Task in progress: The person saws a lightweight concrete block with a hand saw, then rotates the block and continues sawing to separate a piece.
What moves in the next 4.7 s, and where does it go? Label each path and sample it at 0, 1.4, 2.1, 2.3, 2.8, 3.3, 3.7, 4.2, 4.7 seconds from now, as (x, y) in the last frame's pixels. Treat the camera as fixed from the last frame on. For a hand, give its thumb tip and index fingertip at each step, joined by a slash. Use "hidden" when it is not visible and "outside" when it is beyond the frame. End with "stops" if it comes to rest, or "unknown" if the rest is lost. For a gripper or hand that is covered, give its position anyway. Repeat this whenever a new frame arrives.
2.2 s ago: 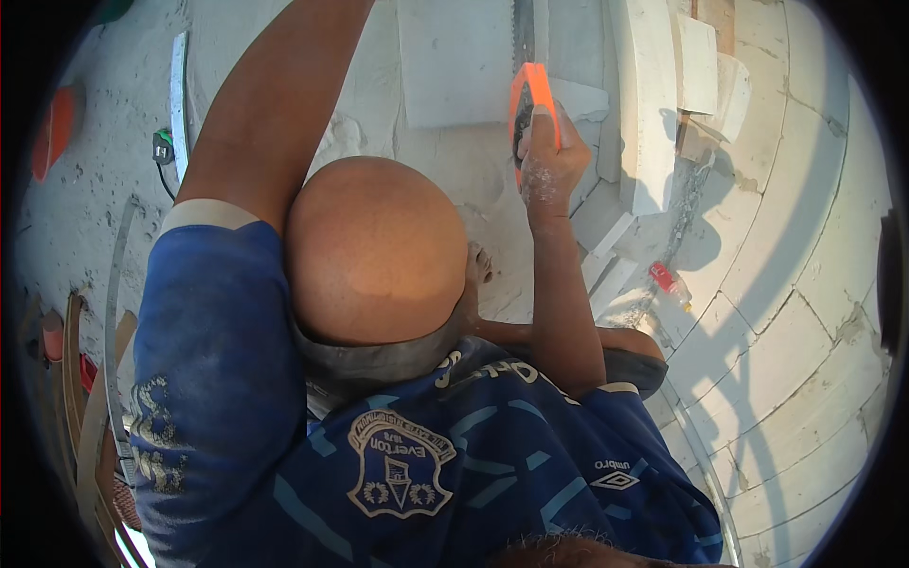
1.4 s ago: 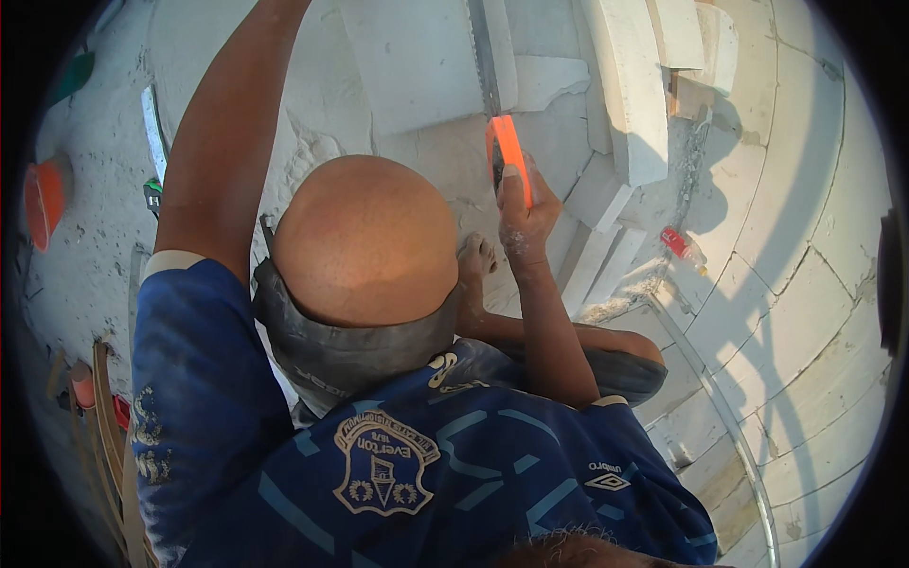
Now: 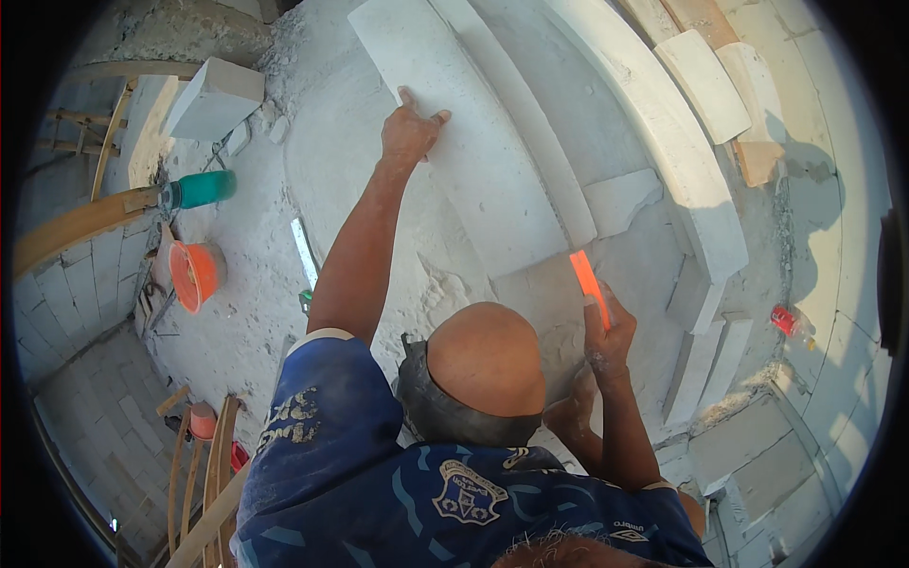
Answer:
hand saw with orange handle: (570, 244) (505, 112) (505, 101) (512, 118) (580, 282) (600, 335) (616, 373) (677, 417) (548, 139)
white concrete block with lengthwise saw cut: (480, 131) (468, 112) (464, 113) (463, 113) (494, 143) (494, 149) (493, 154) (491, 133) (483, 115)
right hand: (590, 296)/(593, 274) (531, 140)/(533, 131) (524, 126)/(524, 132) (535, 161)/(537, 161) (599, 372)/(604, 350) (626, 458)/(633, 436) (638, 505)/(643, 484) (688, 533)/(685, 522) (598, 189)/(593, 172)

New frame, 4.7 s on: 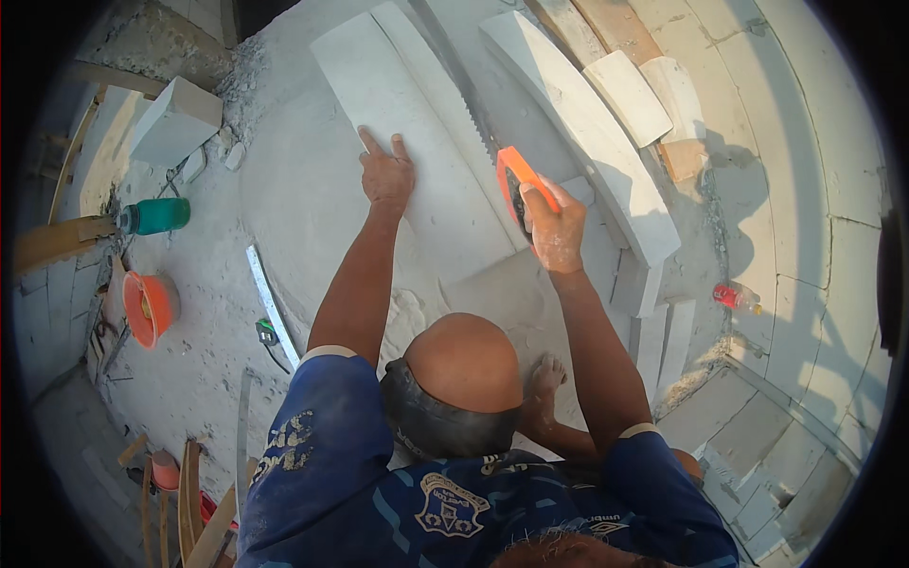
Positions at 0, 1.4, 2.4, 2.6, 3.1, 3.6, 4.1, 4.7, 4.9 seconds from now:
hand saw with orange handle: (493, 153) (440, 106) (443, 118) (471, 162) (471, 165) (471, 163) (484, 183) (503, 214) (492, 195)
white concrete block with lengthwise saw cut: (429, 139) (431, 148) (432, 155) (427, 143) (416, 135) (417, 134) (431, 145) (443, 166) (438, 171)
right hand: (539, 191)/(532, 179) (447, 127)/(451, 121) (467, 151)/(466, 148) (486, 183)/(485, 168) (482, 186)/(483, 176) (478, 179)/(481, 165) (494, 204)/(496, 184) (515, 244)/(516, 224) (515, 245)/(514, 223)

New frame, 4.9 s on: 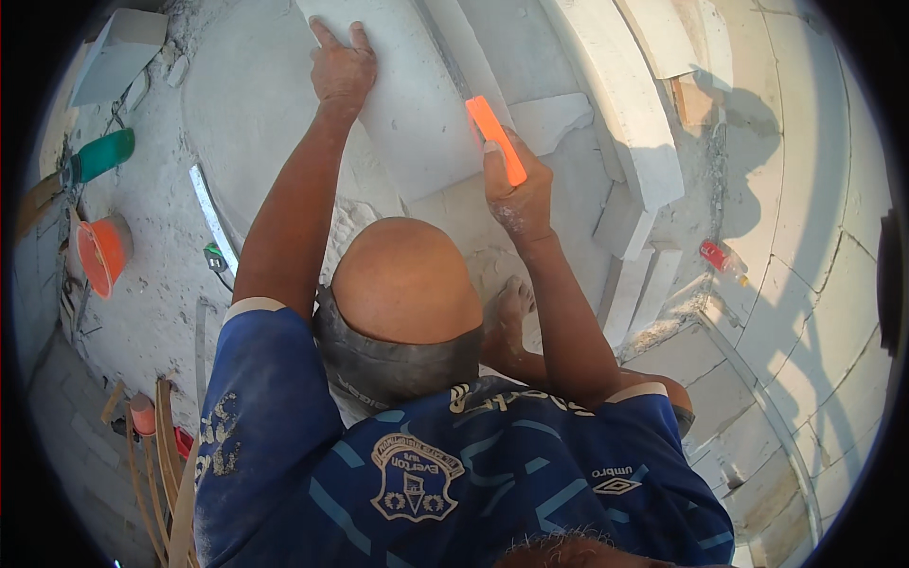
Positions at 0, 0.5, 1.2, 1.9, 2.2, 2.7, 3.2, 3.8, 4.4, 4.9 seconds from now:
hand saw with orange handle: (472, 99) (471, 115) (484, 139) (490, 174) (491, 171) (478, 133) (475, 122) (453, 65) (459, 75) (477, 127)
white concrete block with lengthwise saw cut: (409, 68) (399, 32) (413, 77) (411, 89) (396, 71) (397, 39) (396, 33) stops
right hand: (494, 161)/(496, 135) (497, 183)/(503, 156) (500, 184)/(503, 161) (513, 238)/(517, 214) (508, 219)/(510, 195) (494, 174)/(502, 144) (500, 177)/(504, 152) (476, 132)/(481, 112) (481, 153)/(485, 129) (503, 192)/(508, 166)

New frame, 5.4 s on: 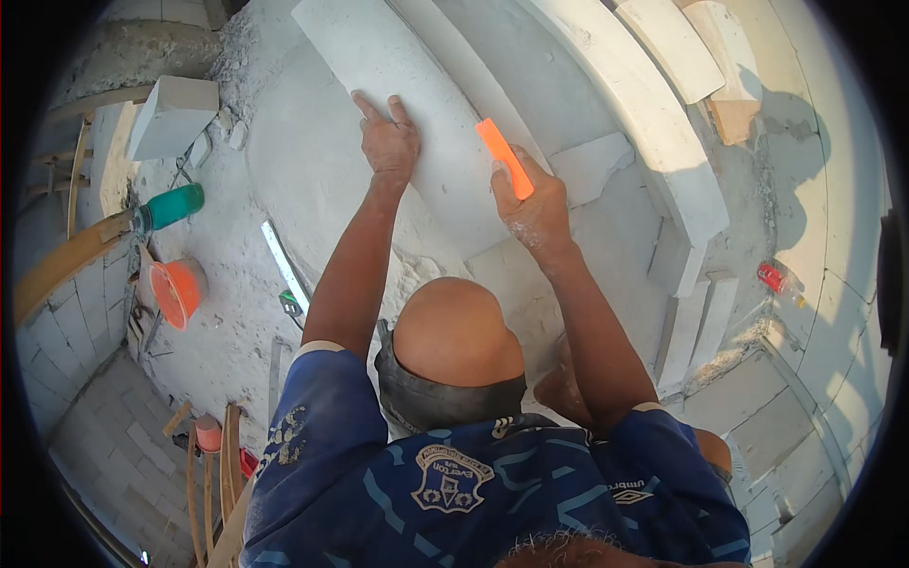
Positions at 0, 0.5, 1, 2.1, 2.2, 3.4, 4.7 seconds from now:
hand saw with orange handle: (480, 122) (468, 102) (466, 98) (523, 188) (514, 172) (525, 202) (504, 157)
white concrete block with lengthwise saw cut: (426, 102) (424, 91) (424, 91) (453, 126) (453, 127) (438, 124) (434, 96)
right hand: (505, 175)/(508, 154) (498, 157)/(502, 139) (497, 155)/(502, 138) (530, 210)/(534, 184) (525, 204)/(529, 178) (549, 276)/(558, 248) (529, 214)/(534, 188)

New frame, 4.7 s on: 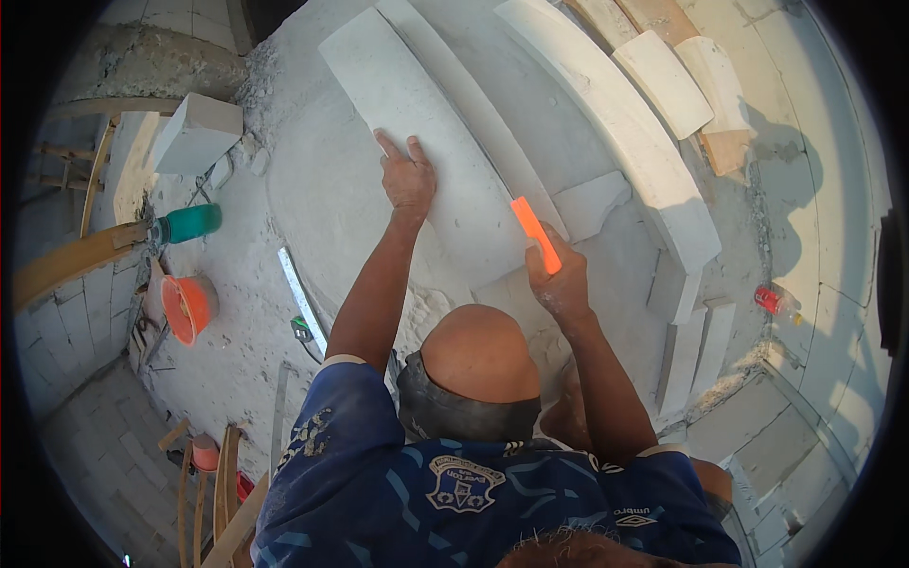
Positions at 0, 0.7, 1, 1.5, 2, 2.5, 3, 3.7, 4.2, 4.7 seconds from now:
hand saw with orange handle: (511, 196) (512, 194) (481, 142) (478, 135) (485, 147) (475, 133) (477, 131) (517, 204) (522, 214) (531, 233)
right hand: (534, 248)/(539, 224) (532, 234)/(536, 215) (507, 192)/(510, 179) (503, 180)/(507, 170) (513, 204)/(517, 185) (499, 182)/(502, 163) (505, 185)/(508, 169) (530, 236)/(530, 212) (532, 241)/(535, 217) (539, 250)/(540, 227)

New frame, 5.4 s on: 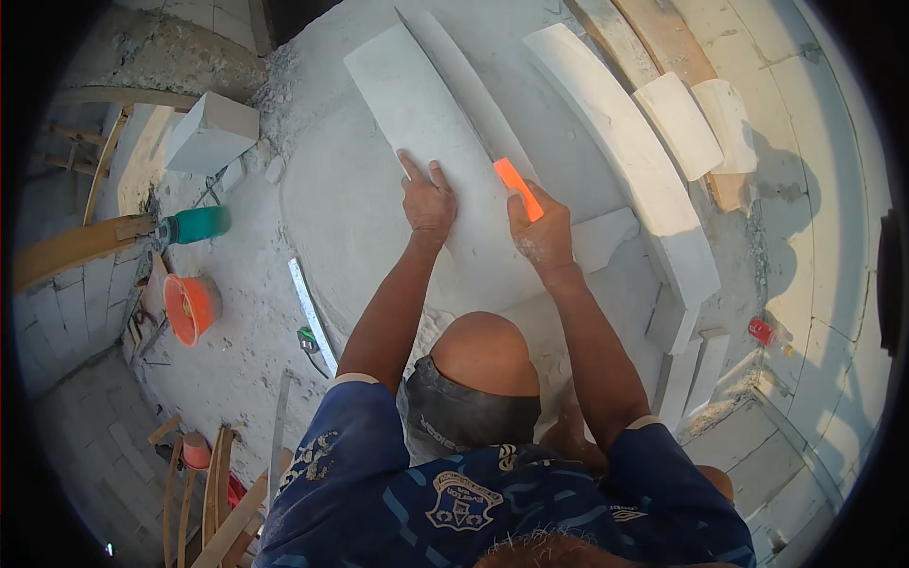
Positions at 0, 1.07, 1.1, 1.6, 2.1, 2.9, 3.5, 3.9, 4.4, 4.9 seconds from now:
hand saw with orange handle: (494, 159) (770, 373) (772, 372) (771, 312) (764, 259) (716, 192) (735, 235) stops
white concrete block with lengthwise saw cut: (454, 153) (467, 167) (469, 168) (459, 154) (466, 157) (473, 146) (467, 158) (465, 165) stops
left hand: (435, 159)/(395, 151) (454, 180)/(401, 156) (465, 196)/(411, 161) (456, 211)/(416, 161) (471, 213)/(410, 173) (481, 216)/(421, 177) (479, 220)/(416, 182) (476, 224)/(411, 187) (468, 222)/(413, 233) (483, 263)/(469, 291)
right hand: (520, 216)/(524, 200) (784, 366)/(772, 369) (784, 358)/(772, 365) (761, 229)/(750, 247) (764, 222)/(755, 231) (744, 239)/(738, 246) (593, 219)/(605, 203) (526, 228)/(551, 218) (521, 229)/(545, 214) (532, 237)/(557, 235)

